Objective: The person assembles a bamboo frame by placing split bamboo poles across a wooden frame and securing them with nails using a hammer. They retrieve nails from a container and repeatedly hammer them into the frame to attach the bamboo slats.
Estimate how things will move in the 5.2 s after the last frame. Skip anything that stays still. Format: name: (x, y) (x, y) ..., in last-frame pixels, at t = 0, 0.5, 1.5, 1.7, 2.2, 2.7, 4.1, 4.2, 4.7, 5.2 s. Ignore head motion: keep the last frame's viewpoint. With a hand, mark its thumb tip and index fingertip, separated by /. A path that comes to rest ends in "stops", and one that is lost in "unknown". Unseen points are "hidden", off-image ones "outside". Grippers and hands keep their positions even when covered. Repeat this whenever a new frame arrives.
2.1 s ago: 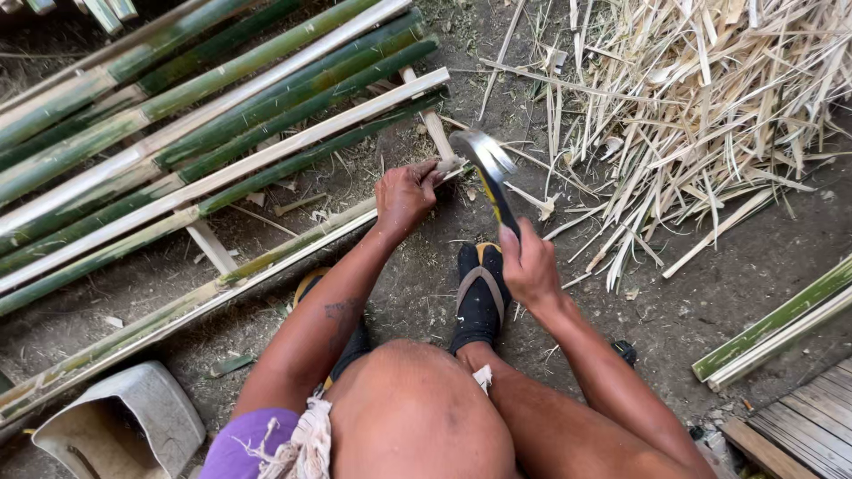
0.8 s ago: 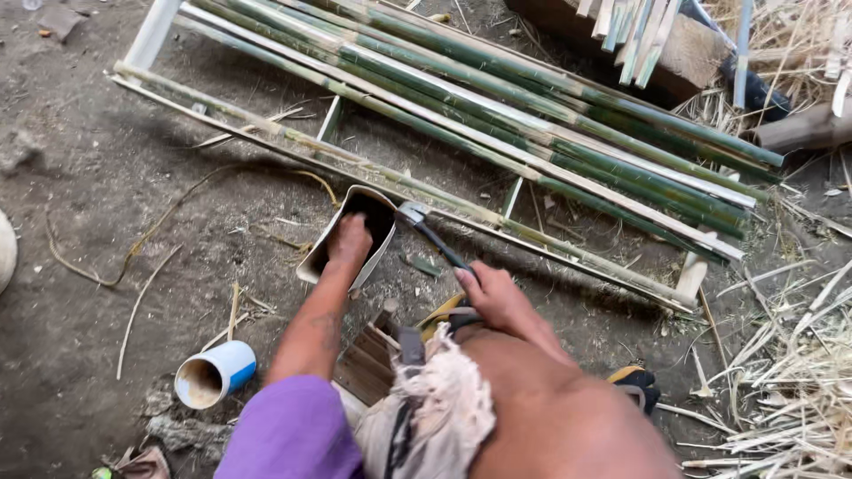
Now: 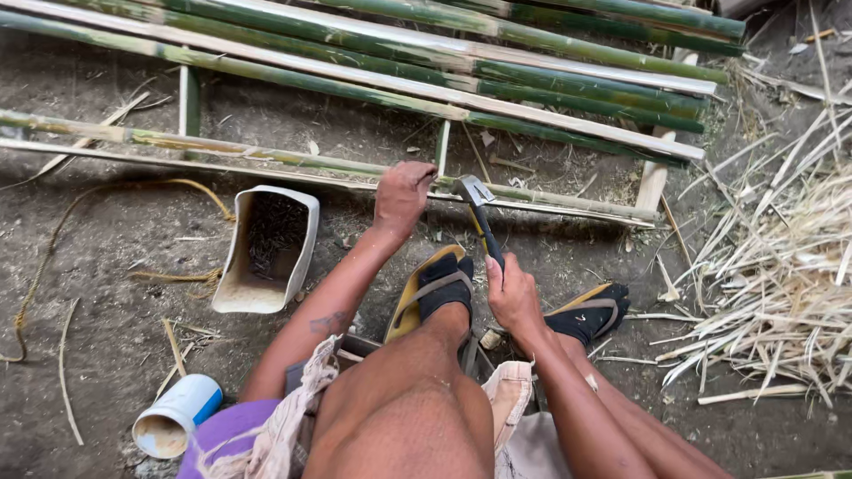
claw hammer with yellow and black handle: (483, 229) (490, 228) (486, 228) (485, 229) (483, 222) (473, 221) (346, 225) (355, 227) (373, 220) (468, 243)
small dark nails: hidden hidden hidden hidden hidden hidden hidden hidden (286, 205) (367, 178)
left hand: (433, 173)/(436, 167) (435, 175)/(445, 172) (420, 186)/(424, 167) (424, 188)/(425, 169) (419, 186)/(422, 173) (414, 190)/(418, 179) (293, 200)/(283, 198) (295, 204)/(292, 207) (291, 204)/(283, 205) (369, 185)/(368, 182)
right hand: (491, 260)/(500, 269) (496, 264)/(497, 275) (497, 251)/(482, 272) (497, 247)/(481, 271) (488, 249)/(481, 269) (480, 254)/(484, 256) (373, 246)/(394, 249) (379, 248)/(399, 252) (390, 242)/(406, 250) (485, 262)/(496, 252)

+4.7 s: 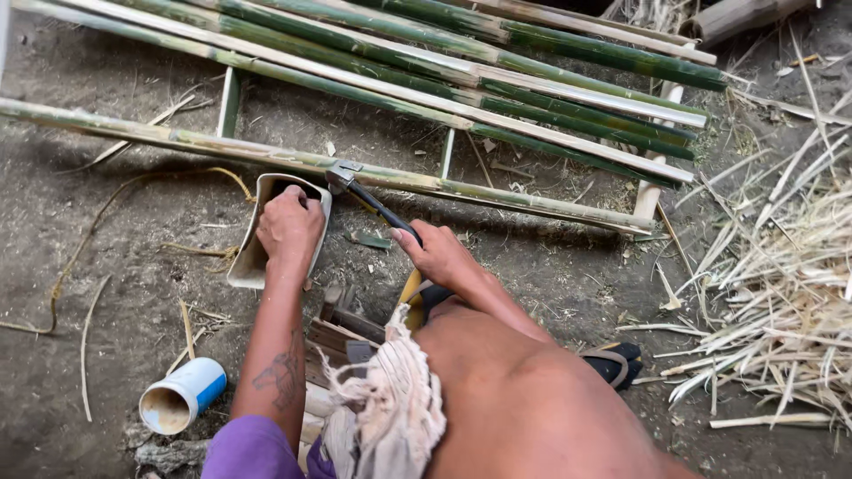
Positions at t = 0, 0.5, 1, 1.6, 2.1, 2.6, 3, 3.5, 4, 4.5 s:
claw hammer with yellow and black handle: (381, 212) (470, 243) (492, 250) (492, 250) (492, 250) (492, 250) (492, 250) (492, 250) (487, 245) (632, 269)
pale olive bamboo slat: hidden (354, 39) (354, 39) (354, 39) (349, 34) (345, 31) (352, 23) (354, 82) (330, 152) (344, 151)
dark green bamboo slat: hidden hidden (345, 62) (344, 62) (336, 73) (330, 74) (343, 67) stops
small dark nails: (304, 201) (379, 181) (431, 117) (402, 79) (401, 70) (401, 61) (400, 35) hidden hidden hidden
left hand: (309, 199)/(301, 201) (380, 187)/(380, 185) (437, 116)/(440, 112) (403, 65)/(405, 69) (400, 80)/(406, 83) (402, 47)/(402, 50) (409, 25)/(411, 27) (430, 122)/(437, 115) (392, 139)/(393, 140) (562, 176)/(566, 172)
right hand: (395, 232)/(410, 244) (486, 262)/(498, 254) (531, 150)/(534, 143) (549, 124)/(562, 123) (533, 105)/(533, 97) (519, 102)/(524, 100) (523, 82)/(528, 71) (530, 177)/(535, 186) (467, 248)/(480, 238) (607, 253)/(609, 250)

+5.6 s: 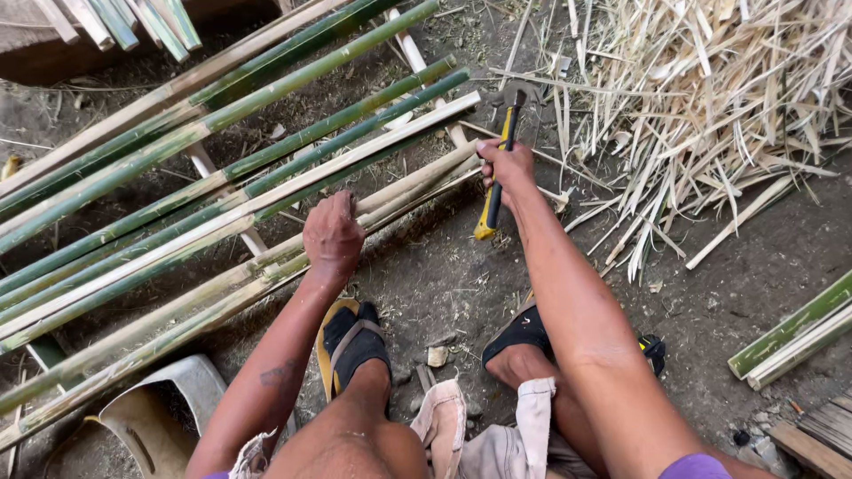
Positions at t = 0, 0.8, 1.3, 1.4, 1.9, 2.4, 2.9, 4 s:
claw hammer with yellow and black handle: (502, 160) (494, 153) (496, 151) (496, 150) (521, 164) (502, 195) (507, 191) (521, 210)
pale olive bamboo slat: (160, 317) (162, 303) (50, 280) (165, 302) (168, 307) (172, 307) (174, 306) (167, 314)
left hand: (345, 205)/(349, 196) (359, 151)/(356, 173) (452, 153)/(447, 151) (476, 125)/(475, 119) (462, 145)/(459, 136) (461, 152)/(464, 143) (462, 148)/(463, 140) (450, 164)/(437, 170)
right hand: (472, 136)/(478, 136) (458, 134)/(466, 136) (461, 135)/(467, 137) (460, 134)/(468, 137) (508, 189)/(506, 177) (501, 230)/(502, 237) (504, 218)/(508, 231) (507, 238)/(503, 242)

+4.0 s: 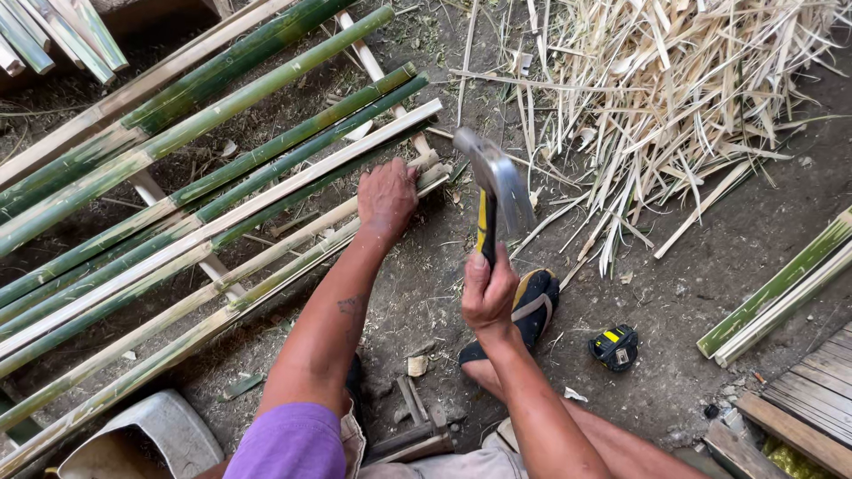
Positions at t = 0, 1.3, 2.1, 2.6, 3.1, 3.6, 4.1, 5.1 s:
claw hammer with yellow and black handle: (487, 220) (250, 234) (211, 374) (293, 264) (289, 271) (291, 283) (310, 280) (316, 280)
pale olive bamboo slat: (130, 342) (145, 304) (145, 304) (145, 304) (139, 323) (139, 327) (144, 336) (143, 344)
left hand: (415, 169)/(403, 175) (96, 129)/(95, 112) (169, 383)/(167, 383) (215, 277)/(213, 273) (238, 258)/(240, 252) (242, 258)/(247, 254) (239, 274)/(231, 263) (243, 282)/(245, 264)
right hand: (475, 248)/(472, 250) (287, 266)/(317, 274) (242, 381)/(276, 361) (318, 289)/(346, 286) (315, 300)/(340, 302) (306, 311)/(325, 312) (329, 302)/(352, 303) (334, 287)/(343, 313)

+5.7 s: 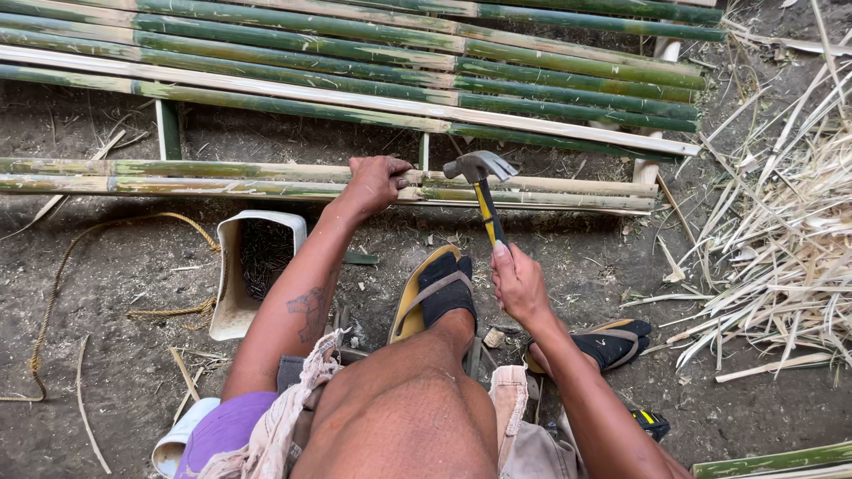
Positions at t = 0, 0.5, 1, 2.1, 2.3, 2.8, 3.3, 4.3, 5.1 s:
claw hammer with yellow and black handle: (487, 213) (471, 207) (471, 225) (355, 236) (357, 233) (430, 238) (503, 241) stops
narrow tan bamboo slat: hidden hidden hidden hidden hidden hidden (314, 6) (305, 4) (287, 153)
small dark nails: hidden hidden hidden hidden (281, 223) (316, 180) (419, 112) (398, 73) (401, 137)
left hand: (406, 179)/(412, 168) (410, 177)/(416, 165) (405, 182)/(414, 171) (293, 224)/(284, 218) (284, 222)/(279, 219) (329, 175)/(322, 176) (429, 108)/(428, 105) (407, 71)/(406, 58) (396, 125)/(400, 135)
right hand: (500, 246)/(496, 268) (477, 245)/(484, 257) (479, 243)/(486, 247) (379, 257)/(400, 258) (379, 255)/(400, 255) (453, 261)/(471, 254) (511, 168)/(514, 167) (508, 41)/(512, 26) (517, 162)/(521, 155)

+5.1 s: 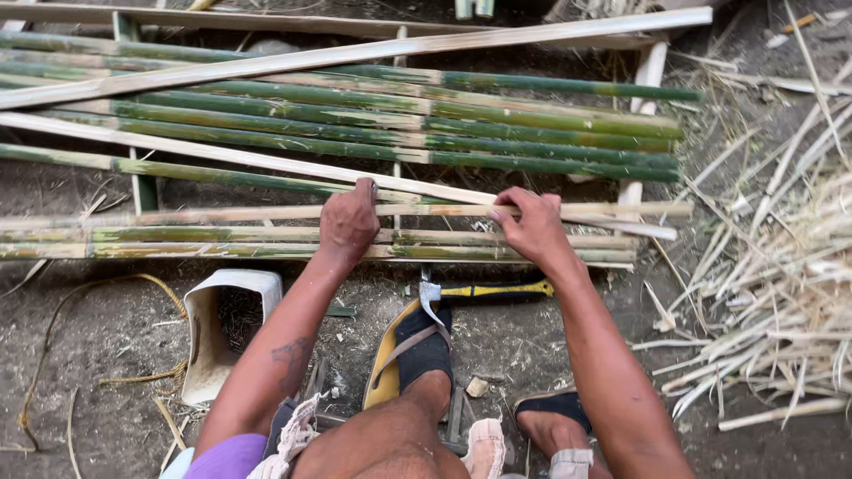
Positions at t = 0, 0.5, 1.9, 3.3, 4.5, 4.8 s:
claw hammer with yellow and black handle: (482, 290) (482, 290) (657, 243) (650, 257) (639, 287) (624, 290)
narrow tan bamboo slat: (260, 213) (270, 196) (272, 212) (322, 219) (318, 226) (310, 223)
small dark nails: (374, 190) hidden hidden (617, 218) hidden hidden
left hand: (369, 179)/(374, 188) (371, 184)/(377, 181) (346, 176)/(340, 177) (624, 212)/(637, 203) (615, 223)/(627, 207) (592, 227)/(604, 216)
right hand: (495, 210)/(499, 202) (517, 202)/(527, 185) (636, 215)/(646, 208) (644, 232)/(641, 231) (617, 309)/(611, 315) (606, 310)/(594, 321)

